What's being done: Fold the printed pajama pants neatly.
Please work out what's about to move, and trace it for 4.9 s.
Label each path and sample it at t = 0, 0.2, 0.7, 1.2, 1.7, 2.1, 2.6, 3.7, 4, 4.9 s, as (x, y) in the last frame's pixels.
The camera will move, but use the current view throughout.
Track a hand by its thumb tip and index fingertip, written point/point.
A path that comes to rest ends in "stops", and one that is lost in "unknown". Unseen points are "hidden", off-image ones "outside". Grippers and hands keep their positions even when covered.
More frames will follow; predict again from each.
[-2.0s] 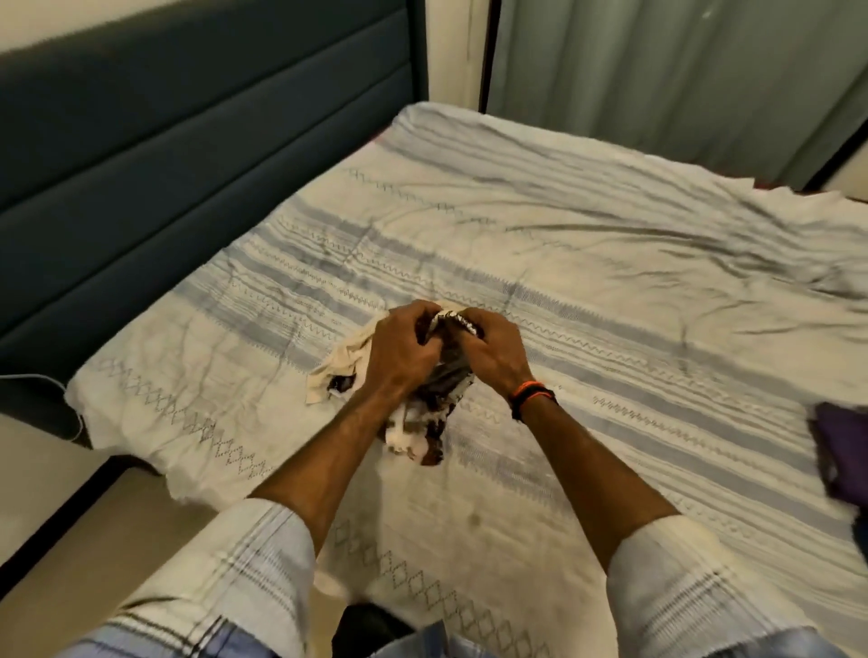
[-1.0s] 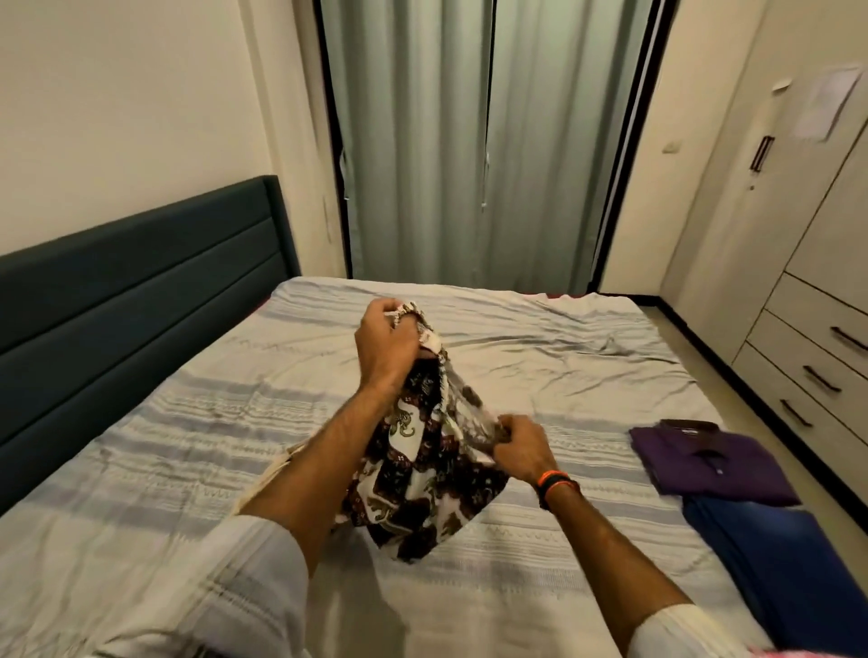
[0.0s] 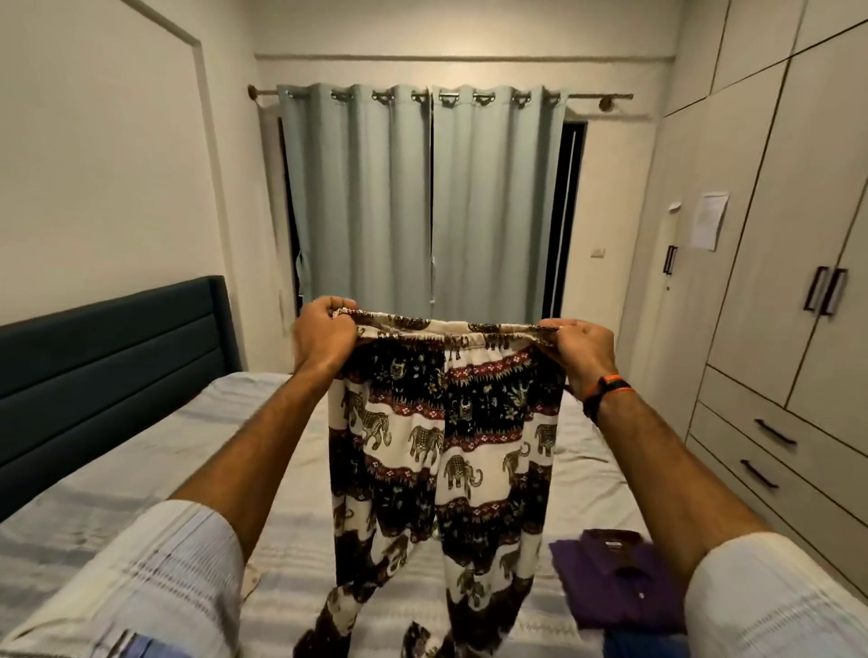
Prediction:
elephant-print pajama pants: (442, 475) (446, 450) (437, 401) (409, 382) (399, 394) (421, 406) (410, 417) (415, 451) (414, 452) (423, 426)
left hand: (340, 324)/(358, 306) (370, 294)/(369, 287) (341, 251)/(354, 240) (341, 255)/(338, 232) (356, 258)/(327, 261) (360, 273)/(349, 287) (353, 284)/(364, 296) (420, 338)/(419, 353) (425, 374)/(443, 358) (404, 327)/(400, 332)
right hand: (546, 336)/(537, 326) (553, 307)/(549, 290) (545, 264)/(536, 250) (497, 264)/(505, 248) (497, 264)/(498, 267) (501, 283)/(507, 285) (504, 294)/(494, 302) (425, 336)/(424, 352) (425, 351)/(417, 352) (462, 315)/(457, 312)

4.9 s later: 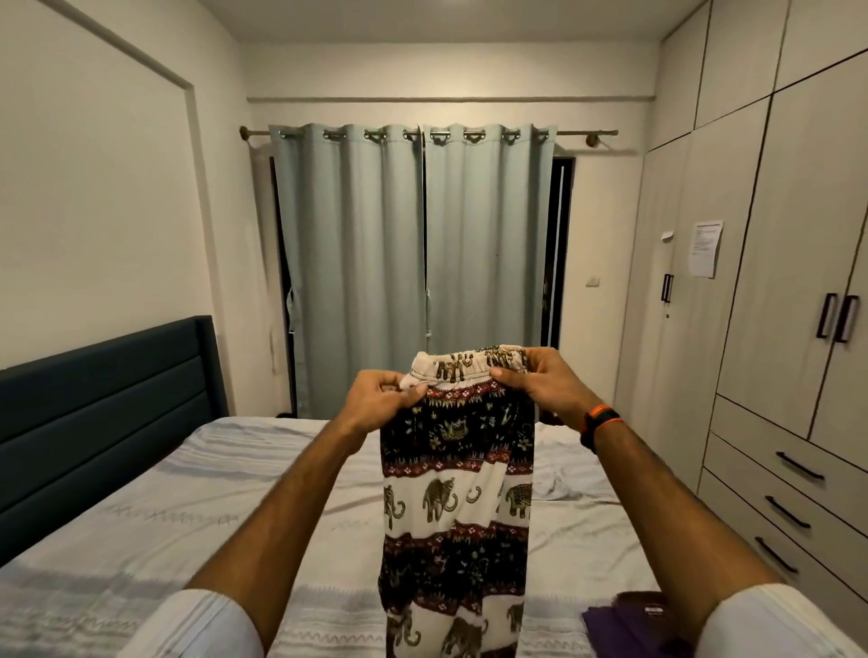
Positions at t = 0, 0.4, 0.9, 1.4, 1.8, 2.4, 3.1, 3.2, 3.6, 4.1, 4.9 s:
elephant-print pajama pants: (456, 513) (443, 463) (438, 439) (449, 464) (461, 427) (451, 395) (440, 561) (439, 634) outside outside outside
left hand: (426, 388)/(421, 394) (431, 319)/(424, 323) (407, 288)/(393, 292) (415, 312)/(412, 319) (421, 274)/(416, 288) (418, 283)/(419, 284) (390, 527)/(392, 533) (384, 603)/(384, 613) outside outside outside
right hand: (495, 373)/(487, 368) (502, 317)/(501, 326) (497, 283)/(494, 290) (511, 298)/(503, 311) (524, 263)/(515, 282) (501, 271)/(497, 283) (491, 513)/(499, 534) (491, 594)/(500, 618) outside outside outside

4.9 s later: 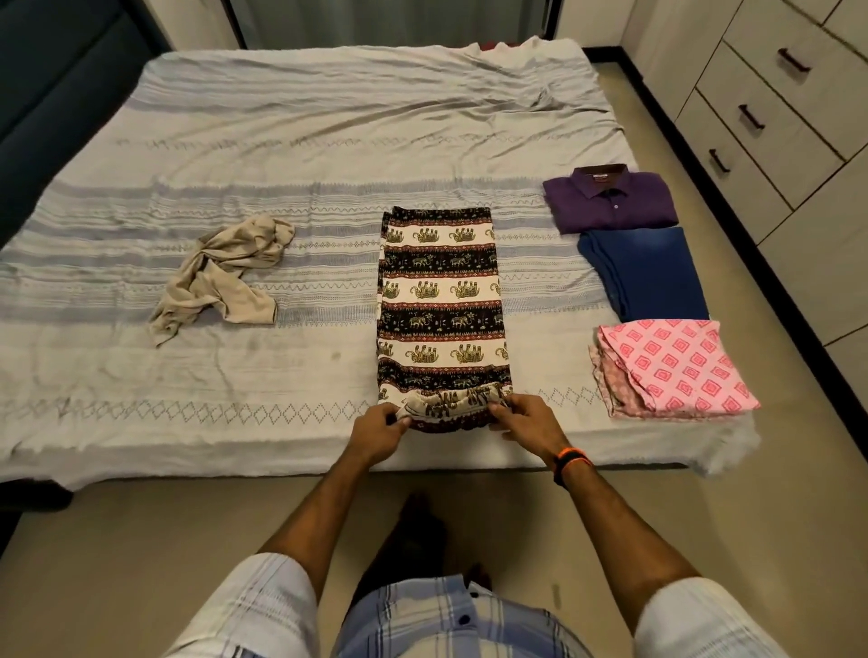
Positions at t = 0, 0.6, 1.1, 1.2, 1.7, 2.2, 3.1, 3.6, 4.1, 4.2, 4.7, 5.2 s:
elephant-print pajama pants: (442, 323) (432, 278) (435, 272) (437, 274) (437, 285) (436, 288) (448, 315) (445, 278) (440, 264) (440, 264) (442, 281) (442, 293)
left hand: (406, 419)/(401, 428) (410, 317)/(407, 322) (417, 289)/(407, 289) (418, 300)/(404, 295) (404, 370)/(373, 361) (402, 366)/(392, 373) (396, 379)/(373, 372) (387, 305)/(377, 301) (384, 268)/(382, 266) (385, 270)/(384, 267) (413, 290)/(395, 301) (414, 349)/(428, 315)
right hand: (491, 405)/(489, 411) (475, 307)/(484, 315) (466, 272)/(479, 282) (467, 284)/(480, 287) (477, 360)/(490, 357) (480, 359)/(489, 368) (518, 375)/(532, 358) (513, 307)/(522, 294) (497, 261)/(504, 252) (495, 262)/(501, 255) (474, 288)/(488, 288) (479, 336)/(459, 316)

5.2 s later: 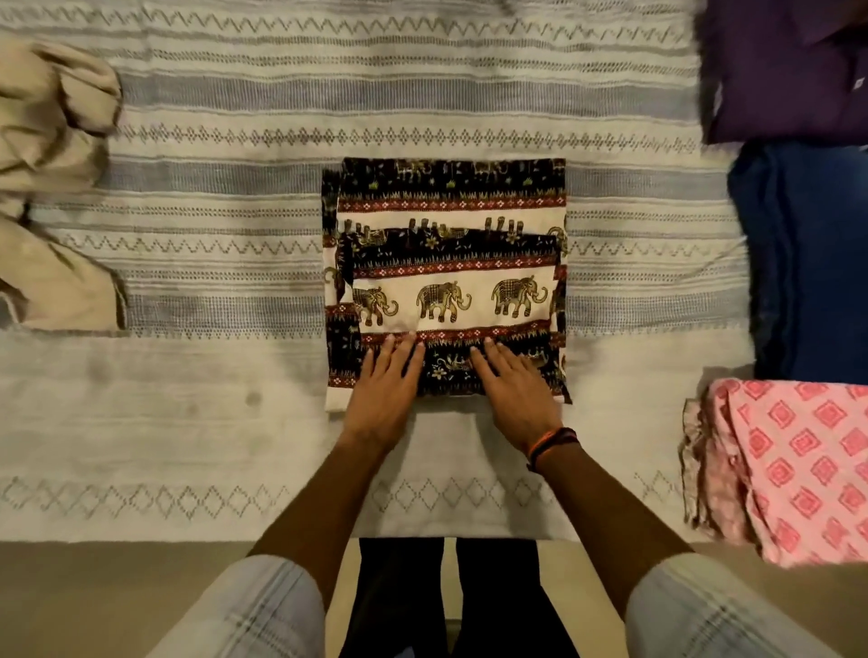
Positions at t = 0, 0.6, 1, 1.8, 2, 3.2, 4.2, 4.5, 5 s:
elephant-print pajama pants: (448, 285) (449, 354) (455, 332) (444, 302) (441, 302) (578, 448) outside outside (836, 475)
left hand: (391, 399)/(418, 336) (375, 451)/(411, 411) (371, 350)/(382, 310) (386, 319)/(321, 278) (382, 304)/(320, 301) (522, 440)/(477, 414) outside/(808, 498) (812, 496)/(737, 469) (835, 558)/(803, 459)
right hand: (507, 385)/(476, 339) (519, 445)/(495, 413) (532, 359)/(519, 314) (508, 318)/(551, 284) (506, 304)/(569, 289) (655, 455)/(669, 443) outside outside outside/(863, 471)

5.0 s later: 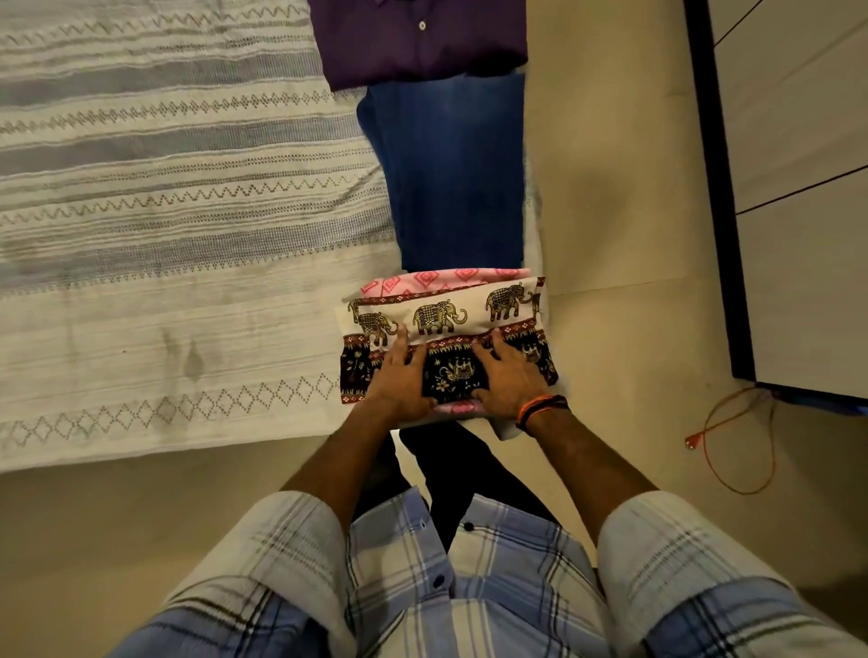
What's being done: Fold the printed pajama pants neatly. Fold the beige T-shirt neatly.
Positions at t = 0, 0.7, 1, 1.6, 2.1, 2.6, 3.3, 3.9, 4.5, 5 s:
elephant-print pajama pants: (445, 342) (443, 349) (436, 367) (527, 280) (527, 280) hidden hidden hidden hidden hidden
left hand: (440, 407)/(422, 333) (416, 405)/(400, 356) (343, 421)/(325, 377) outside outside outside outside outside outside outside
right hand: (476, 391)/(478, 338) (465, 379)/(468, 343) (394, 392)/(401, 359) (55, 480)/(65, 433) outside outside outside outside outside outside

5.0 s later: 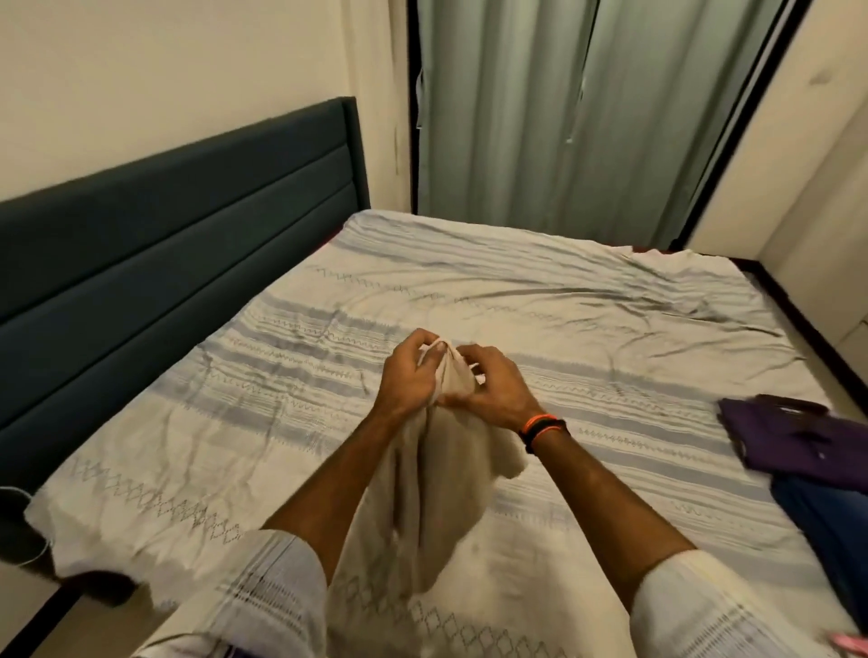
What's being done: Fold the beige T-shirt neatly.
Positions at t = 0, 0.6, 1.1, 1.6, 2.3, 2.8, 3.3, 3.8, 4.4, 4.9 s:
beige T-shirt: (441, 468) (521, 448) (604, 479) (611, 450) (597, 436) (623, 411) (604, 428) (618, 430) (615, 435) (618, 410)
left hand: (439, 343)/(442, 349) (534, 436)/(515, 449) (702, 359)/(694, 366) (655, 389)/(625, 371) (672, 301)/(661, 309) (622, 332)/(614, 344) (680, 311)/(666, 317) (683, 329)/(662, 319) (650, 296)/(679, 295) (659, 264)/(664, 236)
right hand: (437, 396)/(449, 359) (596, 322)/(590, 338) (656, 419)/(652, 345) (681, 307)/(680, 305) (670, 331)/(661, 307) (728, 284)/(725, 291) (683, 314)/(681, 323) (675, 294)/(672, 313) (688, 309)/(697, 326) (669, 344)/(682, 346)

